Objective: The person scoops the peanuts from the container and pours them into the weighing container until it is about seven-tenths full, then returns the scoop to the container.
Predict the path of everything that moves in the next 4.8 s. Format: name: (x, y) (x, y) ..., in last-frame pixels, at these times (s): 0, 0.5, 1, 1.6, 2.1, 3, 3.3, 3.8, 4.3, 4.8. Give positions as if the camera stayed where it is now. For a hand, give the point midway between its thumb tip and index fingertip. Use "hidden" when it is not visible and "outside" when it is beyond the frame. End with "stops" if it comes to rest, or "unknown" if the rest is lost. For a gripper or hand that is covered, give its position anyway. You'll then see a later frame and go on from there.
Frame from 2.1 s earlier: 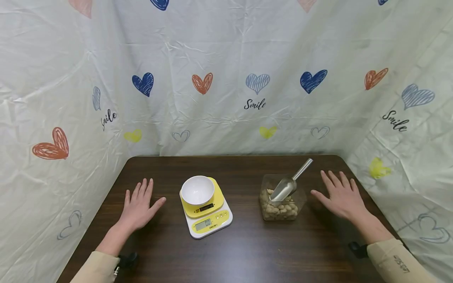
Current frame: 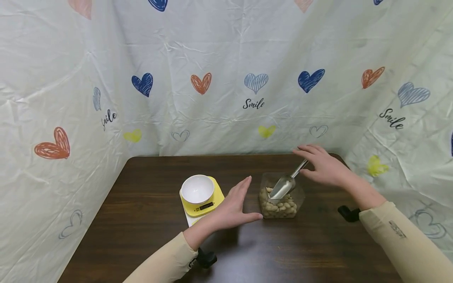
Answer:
left hand: (263, 196) (274, 188) (278, 186) stops
right hand: (303, 161) (299, 169) (299, 174) (299, 175) (305, 171) (299, 178) (299, 181) (299, 178) (299, 178) (301, 182)

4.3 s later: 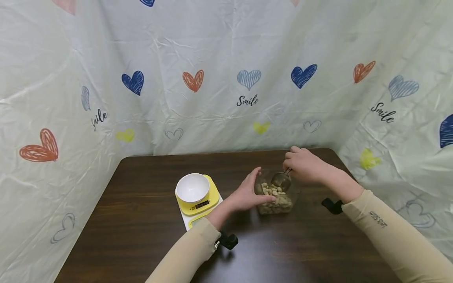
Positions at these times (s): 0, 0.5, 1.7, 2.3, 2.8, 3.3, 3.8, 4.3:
right hand: (294, 174) (295, 178) (297, 178) (300, 174) (300, 173) (300, 174) (303, 171) (305, 171)

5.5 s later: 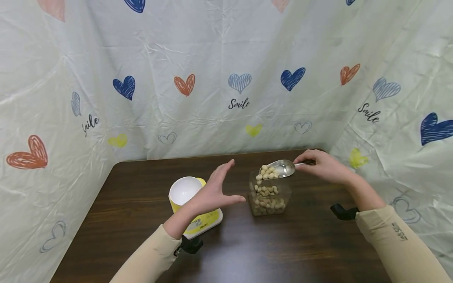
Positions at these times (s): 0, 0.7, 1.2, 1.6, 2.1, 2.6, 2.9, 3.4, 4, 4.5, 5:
metal scoop: (284, 167) (254, 166) (226, 168) (211, 170) (203, 172) (202, 172) (203, 172) (227, 163) (265, 159) (278, 166) (277, 175)
left hand: (245, 179) (190, 187) (188, 190) (187, 192) (188, 192) (187, 192) (187, 192) (187, 188) (220, 185) (246, 187) (259, 185)
right hand: (301, 165) (271, 163) (243, 165) (227, 167) (217, 165) (216, 164) (219, 163) (244, 157) (285, 155) (296, 160) (293, 168)

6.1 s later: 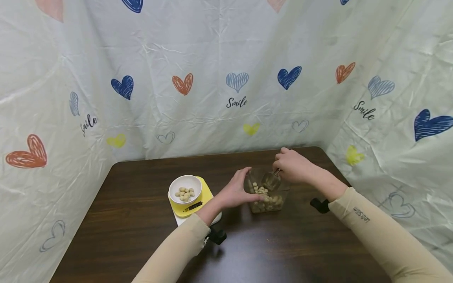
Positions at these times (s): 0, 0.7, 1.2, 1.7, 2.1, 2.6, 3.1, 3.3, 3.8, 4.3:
metal scoop: (272, 180) (270, 180) (269, 177) (270, 174) (271, 175) (274, 174) (277, 171) (278, 171) (277, 171) (273, 166)
right hand: (282, 173) (282, 176) (284, 173) (285, 169) (285, 169) (289, 168) (293, 165) (294, 165) (295, 165) (291, 161)

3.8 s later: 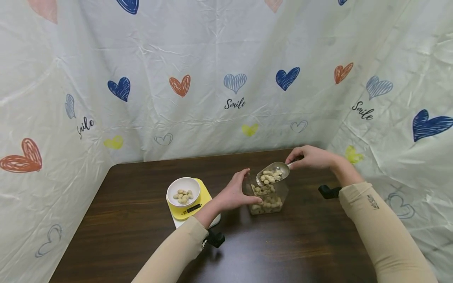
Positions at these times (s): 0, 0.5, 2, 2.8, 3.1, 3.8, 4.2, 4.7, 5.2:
metal scoop: (276, 172) (271, 167) (223, 174) (203, 178) (202, 176) (215, 169) (246, 163) (266, 166) (273, 173)
left hand: (262, 184) (256, 182) (179, 192) (183, 194) (183, 194) (182, 189) (196, 184) (223, 185) (252, 184)
right hand: (294, 166) (290, 162) (241, 171) (219, 173) (218, 170) (233, 164) (265, 158) (285, 161) (290, 168)

